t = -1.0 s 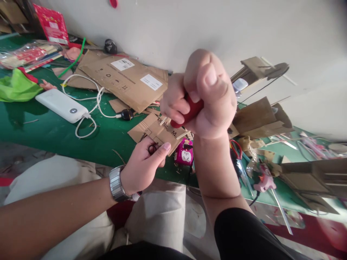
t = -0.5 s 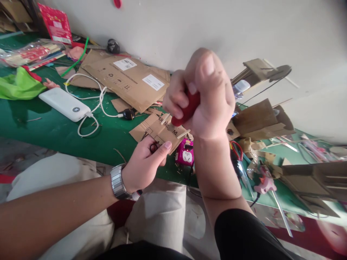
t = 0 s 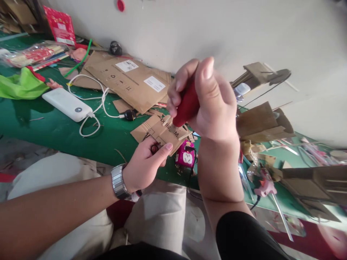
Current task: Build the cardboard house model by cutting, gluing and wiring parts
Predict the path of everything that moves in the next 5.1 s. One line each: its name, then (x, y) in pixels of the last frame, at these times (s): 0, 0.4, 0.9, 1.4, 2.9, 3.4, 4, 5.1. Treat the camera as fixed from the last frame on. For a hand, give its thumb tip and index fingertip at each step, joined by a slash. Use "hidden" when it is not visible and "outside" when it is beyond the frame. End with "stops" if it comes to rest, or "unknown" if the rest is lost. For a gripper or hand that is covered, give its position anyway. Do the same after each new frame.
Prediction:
red-handled tool: (188, 105) (211, 97) (220, 108) (217, 115) (207, 123) (208, 124) hidden (193, 103)
left hand: (173, 142)/(161, 155) (174, 144)/(169, 152) (172, 147)/(165, 153) (175, 148)/(168, 153) (170, 147)/(164, 155) (173, 146)/(162, 153) (177, 150)/(162, 158) (173, 145)/(167, 154)

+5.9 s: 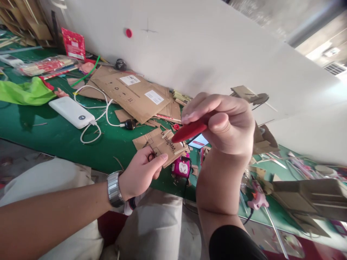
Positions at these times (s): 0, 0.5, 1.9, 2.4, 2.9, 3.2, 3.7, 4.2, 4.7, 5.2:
red-handled tool: (190, 130) (187, 127) (188, 140) (193, 142) (187, 126) (189, 120) (192, 122) (209, 112) (189, 114) (191, 115)
right hand: (215, 114)/(191, 121) (201, 104)/(187, 115) (195, 149)/(181, 134) (198, 161)/(185, 142) (175, 143)/(175, 124) (169, 125)/(182, 116) (191, 130)/(184, 110) (225, 94)/(208, 90) (189, 105)/(190, 96) (186, 115)/(193, 100)

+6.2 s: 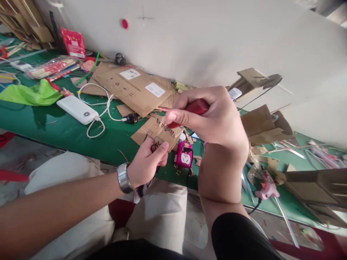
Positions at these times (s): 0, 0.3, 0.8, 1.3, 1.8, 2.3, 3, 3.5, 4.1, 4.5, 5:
red-handled tool: (190, 107) (192, 109) (192, 111) (191, 108) (185, 99) (183, 100) (207, 121) (202, 124) (197, 126) (218, 121) (181, 138)
black cord: (155, 147) (154, 147) (154, 148) (154, 147) (152, 145) (152, 145) (147, 155) (148, 159) (155, 150) (159, 145) (156, 153)
left hand: (172, 141)/(163, 144) (172, 141)/(161, 148) (172, 141)/(161, 148) (172, 141)/(161, 147) (171, 139)/(159, 145) (170, 138)/(158, 145) (146, 134)/(155, 146) (138, 134)/(156, 152) (134, 127)/(159, 145) (145, 139)/(166, 143) (159, 141)/(161, 146)

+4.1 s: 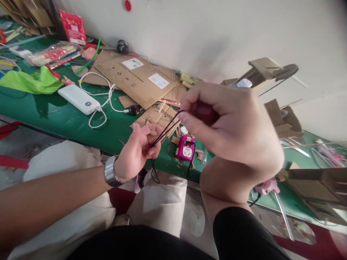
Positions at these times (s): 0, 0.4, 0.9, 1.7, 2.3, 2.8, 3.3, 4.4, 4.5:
red-handled tool: (204, 114) (228, 109) (185, 128) (242, 119) (199, 134) (183, 143) (212, 128) (192, 128) (199, 121)
black cord: (158, 139) (163, 134) (159, 143) (169, 112) (159, 148) (155, 149) (165, 135) (167, 138) (156, 160)
left hand: (137, 115)/(162, 136) (149, 127)/(169, 134) (162, 130)/(164, 136) (130, 95)/(126, 117) (135, 145)/(129, 154) (154, 239)/(146, 205) (161, 191)/(163, 188) (172, 139)/(166, 143) (169, 138)/(162, 144)
right hand: (186, 116)/(190, 121) (202, 106)/(207, 113) (174, 128)/(179, 136) (215, 120)/(215, 128) (177, 140)/(170, 139) (163, 142)/(162, 154) (185, 129)/(182, 138) (174, 129)/(171, 134) (179, 123)/(171, 120)

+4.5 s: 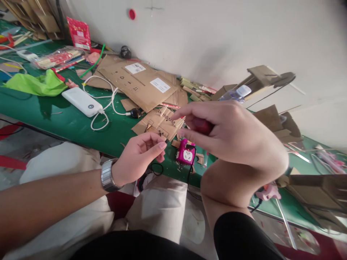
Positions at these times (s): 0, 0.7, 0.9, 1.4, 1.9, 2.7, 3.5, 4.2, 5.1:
red-handled tool: (201, 126) (190, 118) (189, 120) (190, 119) (194, 112) (193, 139) (189, 140) (193, 135) (193, 139)
black cord: (157, 164) (154, 160) (154, 159) (154, 165) (156, 162) (164, 141) (158, 165) (168, 142) (157, 165)
left hand: (171, 142)/(163, 148) (168, 133)/(163, 135) (164, 134)/(161, 131) (167, 134)/(161, 137) (172, 138)/(161, 138) (169, 143)/(158, 142) (177, 150)/(161, 145) (173, 145)/(168, 145) (173, 145)/(168, 147)
right hand: (180, 128)/(173, 125) (176, 121)/(168, 122) (176, 121)/(167, 122) (176, 121)/(168, 121) (180, 115)/(173, 112) (171, 138)/(173, 152) (170, 138)/(179, 150) (173, 132)/(181, 146) (172, 138)/(173, 150)

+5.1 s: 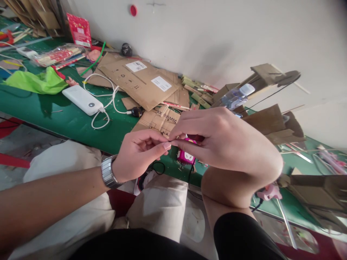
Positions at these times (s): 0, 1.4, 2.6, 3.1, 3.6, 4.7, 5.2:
red-handled tool: (195, 138) (184, 140) (198, 128) (197, 109) (194, 116) (192, 119) (193, 121)
small printed cardboard model piece: (158, 121) (158, 121) (158, 121) (160, 122) (160, 125) (160, 127) (158, 129)
black cord: (158, 164) (160, 166) (158, 162) (159, 154) (159, 155) (159, 152) (154, 153)
left hand: (174, 145)/(170, 146) (175, 148)/(168, 149) (172, 141)/(163, 145) (171, 134)/(169, 136) (170, 134)/(165, 138) (159, 134)/(159, 130) (154, 129)/(154, 133)
right hand: (174, 137)/(175, 149) (169, 140)/(182, 151) (181, 126)/(188, 136) (179, 109)/(174, 106) (177, 119)/(170, 120) (174, 125)/(171, 124) (173, 129)/(174, 125)

